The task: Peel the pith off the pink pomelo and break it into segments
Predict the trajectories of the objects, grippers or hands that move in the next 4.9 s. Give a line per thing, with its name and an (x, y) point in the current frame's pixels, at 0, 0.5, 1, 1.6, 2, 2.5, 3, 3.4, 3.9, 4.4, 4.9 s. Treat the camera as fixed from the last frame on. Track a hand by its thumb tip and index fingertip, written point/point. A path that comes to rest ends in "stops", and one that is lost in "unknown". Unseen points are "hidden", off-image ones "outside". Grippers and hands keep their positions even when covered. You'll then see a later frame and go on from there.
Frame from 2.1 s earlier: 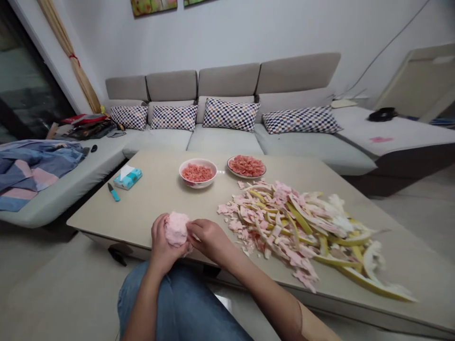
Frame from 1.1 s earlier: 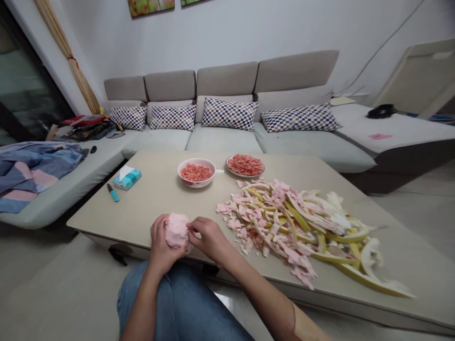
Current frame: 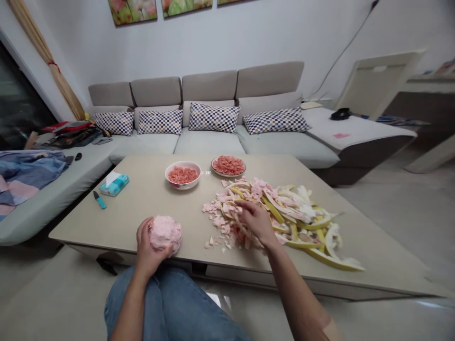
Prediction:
peeled pink pomelo: (165, 235) (163, 235) (166, 233) (171, 228) (170, 228) (170, 229) (169, 227) (170, 224) (169, 226) (172, 224) (173, 224)
left hand: (168, 241)/(153, 220) (167, 241)/(154, 221) (169, 237)/(155, 219) (183, 227)/(158, 214) (174, 232)/(156, 212) (170, 229)/(162, 209) (169, 227)/(169, 209) (173, 224)/(173, 208) (171, 224)/(169, 209) (172, 221)/(171, 205) (170, 213)/(174, 209)
right hand: (241, 208)/(234, 203) (174, 232)/(171, 225) (187, 227)/(181, 227) (233, 215)/(224, 208) (227, 215)/(220, 211) (194, 219)/(188, 214) (181, 226)/(177, 220) (184, 221)/(183, 225) (184, 219)/(183, 224) (183, 219)/(179, 215) (184, 218)/(182, 220)

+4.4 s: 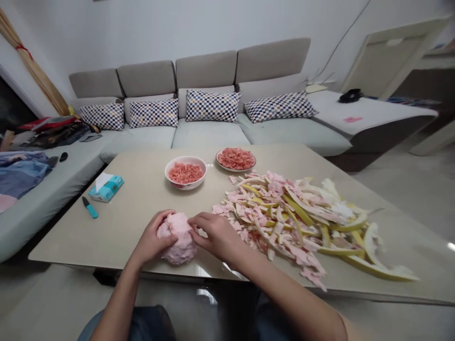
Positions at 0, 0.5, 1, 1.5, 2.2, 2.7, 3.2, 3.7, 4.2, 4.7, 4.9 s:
left hand: (178, 235)/(174, 213) (175, 225)/(179, 218) (174, 224)/(179, 218) (171, 227)/(177, 221) (174, 267)/(173, 219) (188, 247)/(174, 218) (184, 246)/(176, 220) (185, 244)/(179, 220) (179, 234)/(184, 232) (178, 232)/(181, 228) (178, 232)/(181, 228)
right hand: (192, 231)/(186, 227) (192, 229)/(190, 231) (191, 235)/(188, 234) (194, 228)/(189, 228) (246, 203)/(240, 198) (186, 235)/(184, 236) (184, 232)/(183, 235) (195, 231)/(193, 235) (191, 234)/(188, 239) (190, 243)/(185, 233) (181, 239)/(180, 237)

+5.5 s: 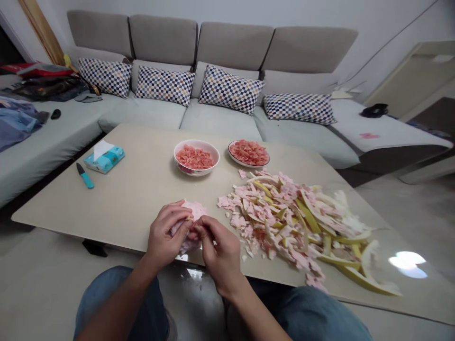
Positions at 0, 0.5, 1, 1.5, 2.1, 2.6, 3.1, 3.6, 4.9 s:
left hand: (189, 220)/(194, 218) (181, 214)/(185, 212) (189, 226)/(194, 215) (186, 227)/(191, 223) (187, 226)/(192, 221) (187, 221)/(193, 217) stops
right hand: (200, 228)/(194, 230) (247, 247)/(247, 252) (285, 219)/(280, 211) (198, 228)/(191, 224) (197, 224)/(191, 224) (200, 220)/(193, 217) (196, 221)/(194, 223) (195, 217)/(192, 222) (203, 219)/(201, 226)

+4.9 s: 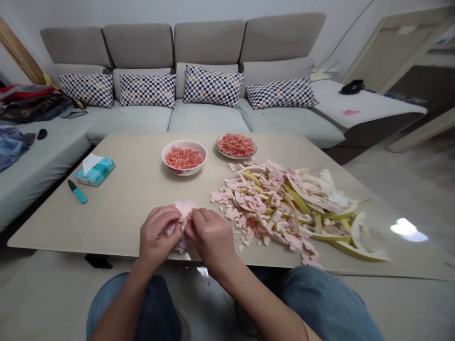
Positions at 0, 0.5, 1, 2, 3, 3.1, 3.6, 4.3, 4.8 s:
right hand: (193, 217)/(192, 225) (195, 222)/(191, 217) (208, 219)/(203, 216) (206, 220)/(203, 225) (247, 205)/(245, 206) (250, 201)/(248, 198) (189, 219)/(189, 221) (240, 202)/(238, 208) (221, 215)/(218, 217)

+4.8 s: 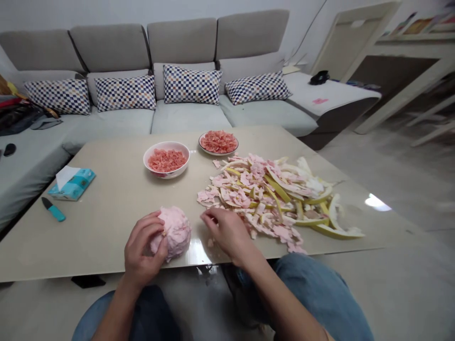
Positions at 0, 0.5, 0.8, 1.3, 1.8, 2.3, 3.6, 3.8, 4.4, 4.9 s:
left hand: (166, 235)/(166, 227) (171, 230)/(169, 214) (169, 229)/(168, 214) (168, 228)/(168, 214) (165, 229)/(157, 205) (167, 234)/(163, 212) stops
right hand: (206, 216)/(203, 218) (186, 227)/(183, 226) (189, 224)/(183, 223) (195, 220)/(190, 221) (237, 201)/(232, 184) (185, 228)/(179, 221) (196, 211)/(192, 212) (210, 207)/(206, 204) (182, 229)/(175, 226) (182, 226)/(177, 228)

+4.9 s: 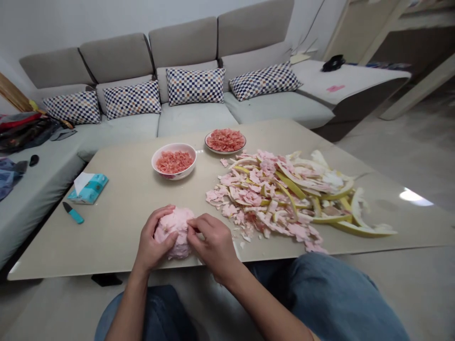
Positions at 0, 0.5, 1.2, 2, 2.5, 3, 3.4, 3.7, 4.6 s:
right hand: (192, 226)/(187, 228) (195, 223)/(189, 224) (245, 194)/(241, 188) (187, 227)/(186, 231) (193, 224)/(188, 225) (202, 215)/(196, 216) (248, 194)/(244, 193) (198, 224)/(192, 222) (195, 222)/(191, 223)

